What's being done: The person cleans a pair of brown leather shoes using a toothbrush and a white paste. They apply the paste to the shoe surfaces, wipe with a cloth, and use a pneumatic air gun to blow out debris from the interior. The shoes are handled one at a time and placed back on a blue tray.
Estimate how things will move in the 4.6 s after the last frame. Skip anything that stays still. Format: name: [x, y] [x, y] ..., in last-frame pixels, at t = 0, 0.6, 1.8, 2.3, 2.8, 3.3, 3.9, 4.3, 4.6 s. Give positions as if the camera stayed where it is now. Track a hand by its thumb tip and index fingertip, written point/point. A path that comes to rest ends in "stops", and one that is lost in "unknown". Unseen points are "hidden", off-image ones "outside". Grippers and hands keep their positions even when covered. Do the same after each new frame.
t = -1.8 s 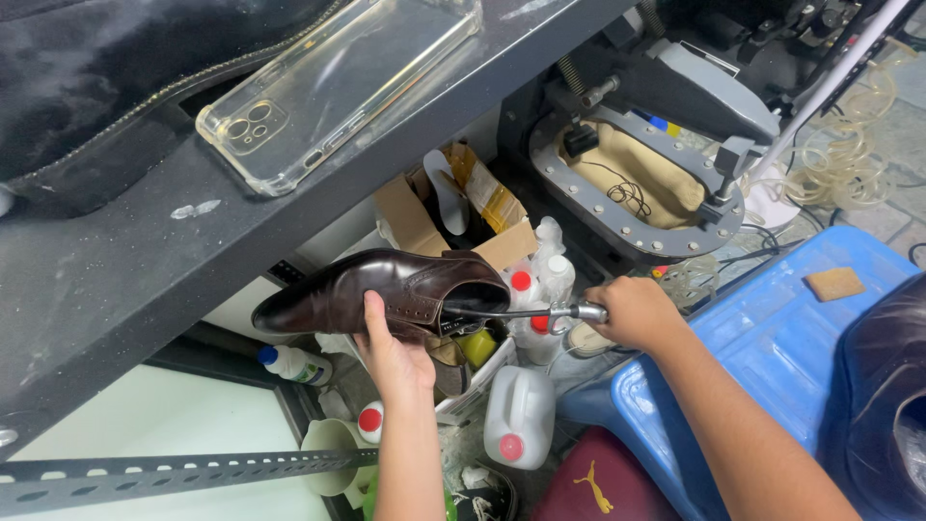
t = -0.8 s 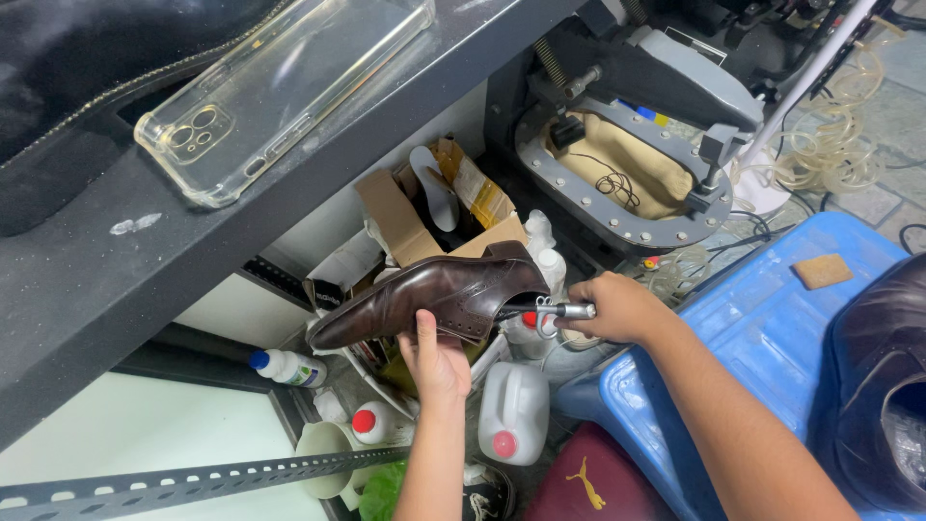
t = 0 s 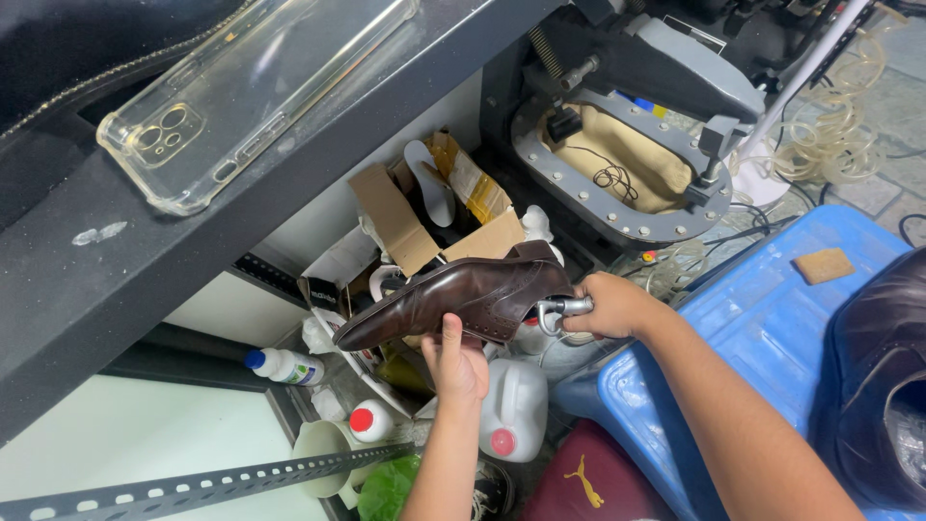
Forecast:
dark brown leather shoe: [456, 301] [374, 294] [339, 317] [368, 344] [420, 358] [496, 345] [718, 441] [809, 497] [887, 505]
dark brown leather shoe: [883, 376] [883, 376] [883, 376] [883, 376] [883, 376] [883, 376] [883, 376] [883, 376] [780, 285]
metal air blow gun: [567, 305] [562, 309] [569, 289] [616, 228] [634, 208] [751, 277] stops
left hand: [450, 319]/[442, 296] [382, 303]/[353, 294] [349, 318]/[315, 315] [358, 346]/[350, 330] [396, 357]/[414, 337] [459, 337]/[490, 324] [628, 397]/[671, 404] [702, 490]/[694, 430] [799, 421]/[803, 372]
right hand: [566, 329]/[579, 325] [575, 325]/[581, 312] [594, 296]/[592, 283] [639, 245]/[652, 209] [655, 225]/[655, 213] [620, 244]/[606, 250] outside/[861, 475] outside outside

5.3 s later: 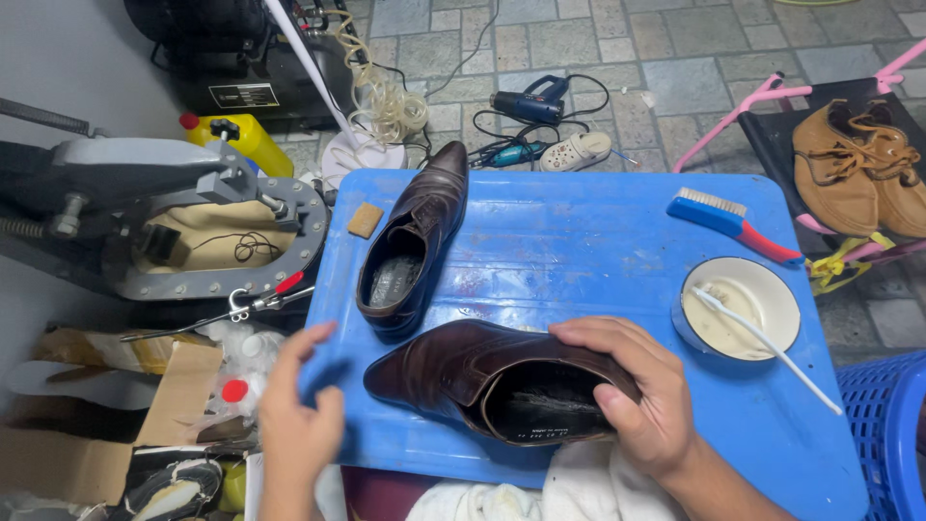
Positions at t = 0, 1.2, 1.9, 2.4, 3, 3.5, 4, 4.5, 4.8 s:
dark brown leather shoe: [499, 381] [461, 374] [462, 372] [492, 347] [471, 336] [489, 371] [496, 382] [492, 379] [528, 344]
stained white cloth: [600, 478] [620, 437] [623, 398] [551, 417] [569, 444] [572, 461] stops
left hand: [325, 389]/[324, 326] [445, 424]/[436, 320] [477, 426]/[446, 321] [502, 406]/[458, 342] [458, 375]/[474, 339] [495, 425]/[486, 365] [522, 420]/[500, 296] [533, 366]/[522, 307] [561, 326]/[546, 266]
right hand: [601, 388]/[570, 334] [623, 443]/[623, 393] [561, 418]/[568, 381] [505, 462]/[492, 412] [561, 405]/[567, 348] [567, 320]/[589, 281] [594, 327]/[572, 305] [589, 336]/[579, 306] [546, 361]/[568, 296]

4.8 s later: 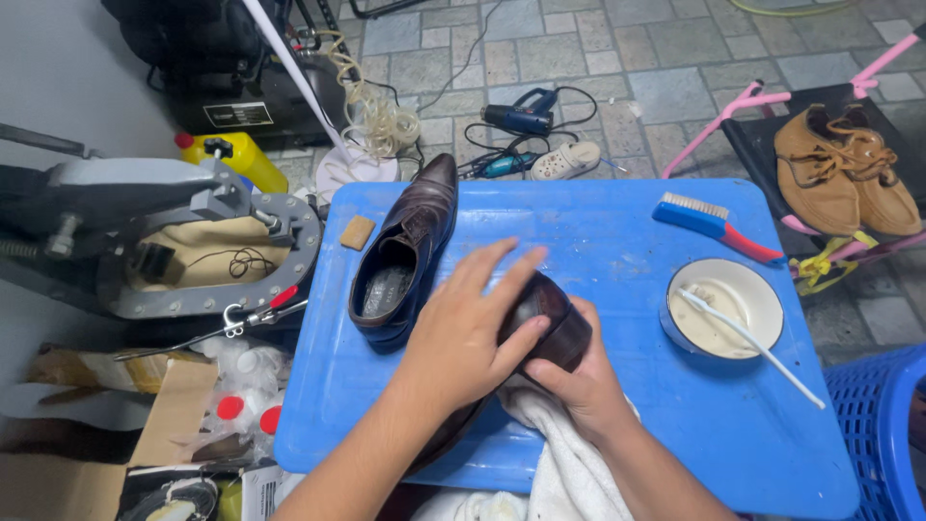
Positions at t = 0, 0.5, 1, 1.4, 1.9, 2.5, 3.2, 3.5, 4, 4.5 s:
dark brown leather shoe: [514, 344] [504, 324] [491, 351] [523, 364] [543, 404] [562, 399] [518, 396] [482, 367] [508, 356] [506, 347]
left hand: [541, 324]/[525, 268] [491, 306]/[471, 256] [416, 427]/[394, 374] [435, 433]/[422, 370] [500, 417]/[490, 393] [574, 335]/[517, 326] [530, 313]/[525, 289] [487, 462]/[417, 353] [497, 456]/[445, 362] [399, 424]/[393, 381]
right hand: [534, 361]/[554, 297] [575, 332]/[585, 290] [640, 300]/[573, 281] [658, 296]/[582, 279] [633, 314]/[563, 303] [625, 334]/[557, 315] [609, 313]/[552, 310] [587, 311]/[545, 296] [599, 328]/[562, 295] [634, 316]/[585, 283]

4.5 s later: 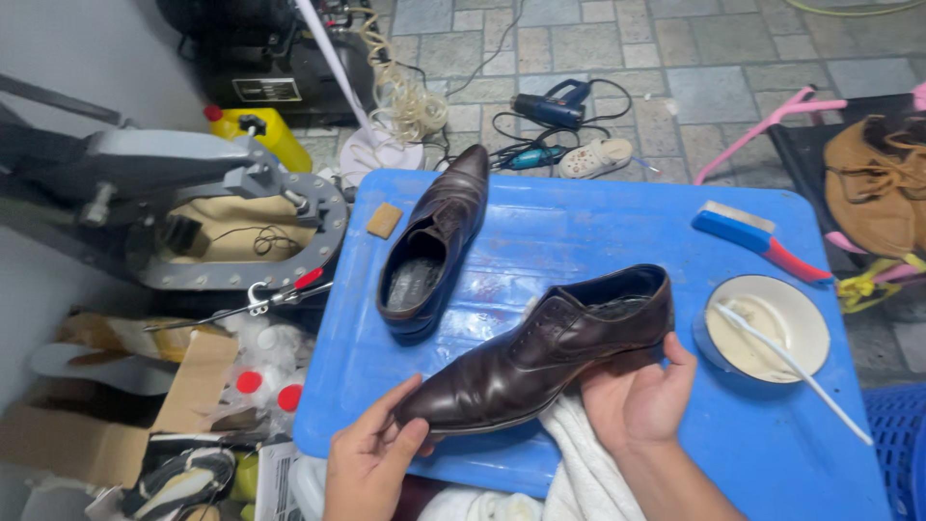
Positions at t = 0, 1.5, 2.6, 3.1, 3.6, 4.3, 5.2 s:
dark brown leather shoe: [535, 355] [512, 431] [503, 399] [586, 294] [565, 234] [446, 291] [452, 314]
dark brown leather shoe: [434, 242] [434, 242] [434, 242] [434, 242] [433, 254] [337, 231] [376, 245]
left hand: [422, 424]/[417, 379] [433, 441]/[406, 372] [413, 403]/[392, 349] [454, 335]/[399, 280] [437, 332]/[382, 298] [343, 348]/[262, 322] [352, 325]/[303, 300]
right hand: [673, 335]/[621, 295] [531, 408]/[512, 349] [573, 480]/[528, 331] [625, 350]/[622, 282] [595, 262]/[603, 231] [436, 332]/[490, 289] [461, 375]/[457, 344]

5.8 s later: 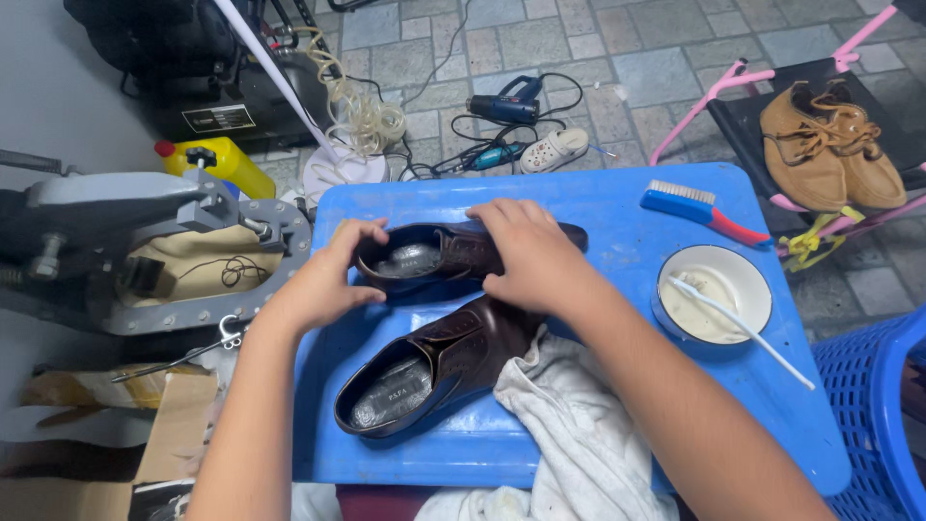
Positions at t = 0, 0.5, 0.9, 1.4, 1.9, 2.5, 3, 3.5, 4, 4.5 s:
dark brown leather shoe: [441, 362] [454, 343] [435, 343] [421, 356] [418, 333] [431, 304] [425, 310] [425, 310] [425, 310] [426, 295]
dark brown leather shoe: [463, 253] [463, 235] [463, 235] [462, 233] [503, 280] [509, 284] [507, 284] [507, 284] [507, 284] [498, 281]
stained white cloth: [579, 427] [579, 427] [591, 456] [599, 445] stops
left hand: [385, 298]/[382, 240] [463, 378]/[421, 353] [401, 365]/[412, 308] [409, 376]/[351, 310] [459, 350]/[336, 307] [431, 306]/[373, 265] [398, 345]/[411, 372] [467, 450]/[472, 451] [489, 439]/[482, 398] [469, 308]/[366, 257]
right hand: [491, 278]/[473, 217] [511, 292]/[530, 245] [607, 495]/[592, 458] [481, 273]/[469, 187] [481, 320]/[544, 243] [519, 309]/[546, 261] [551, 277]/[554, 262] [552, 277]/[551, 265] [537, 287]/[548, 248] [481, 305]/[511, 229]

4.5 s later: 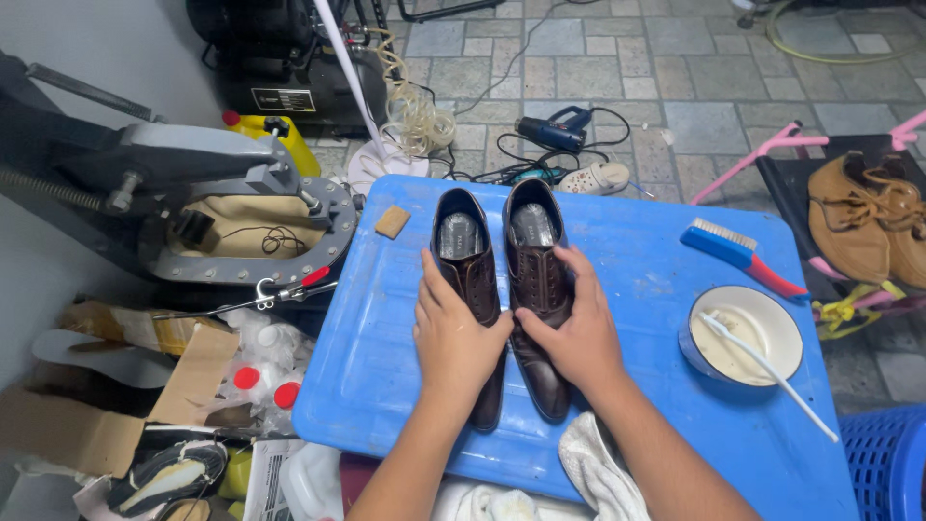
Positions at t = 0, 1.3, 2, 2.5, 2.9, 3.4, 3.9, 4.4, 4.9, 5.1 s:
dark brown leather shoe: [470, 297] [369, 210] [426, 206] stops
dark brown leather shoe: [540, 294] [583, 303] [583, 303] [566, 310] [533, 313] [547, 340] [525, 343] [545, 346] [561, 352] [552, 348]
small tan sponge block: [391, 221] [435, 281] [468, 306] stops
white toothbrush: [770, 370] [770, 370] [770, 370] [770, 370] [770, 370] [770, 370] [770, 370] [770, 370] [771, 338] [782, 331]
left hand: [509, 315]/[419, 252] [383, 239]/[342, 142] [451, 292]/[409, 238] [557, 321]/[524, 258] [540, 300]/[518, 254] [528, 315]/[529, 284] [513, 292]/[574, 312] [566, 340]/[545, 283] [596, 359]/[566, 291] [586, 344]/[554, 289]
right hand: [522, 314]/[561, 245] [440, 337]/[429, 287] [585, 350]/[582, 330] [586, 322]/[607, 266] [589, 326]/[597, 274] [598, 327]/[633, 254] [627, 307]/[648, 253] [728, 351]/[733, 317] [800, 369]/[798, 348] [811, 371]/[810, 346]

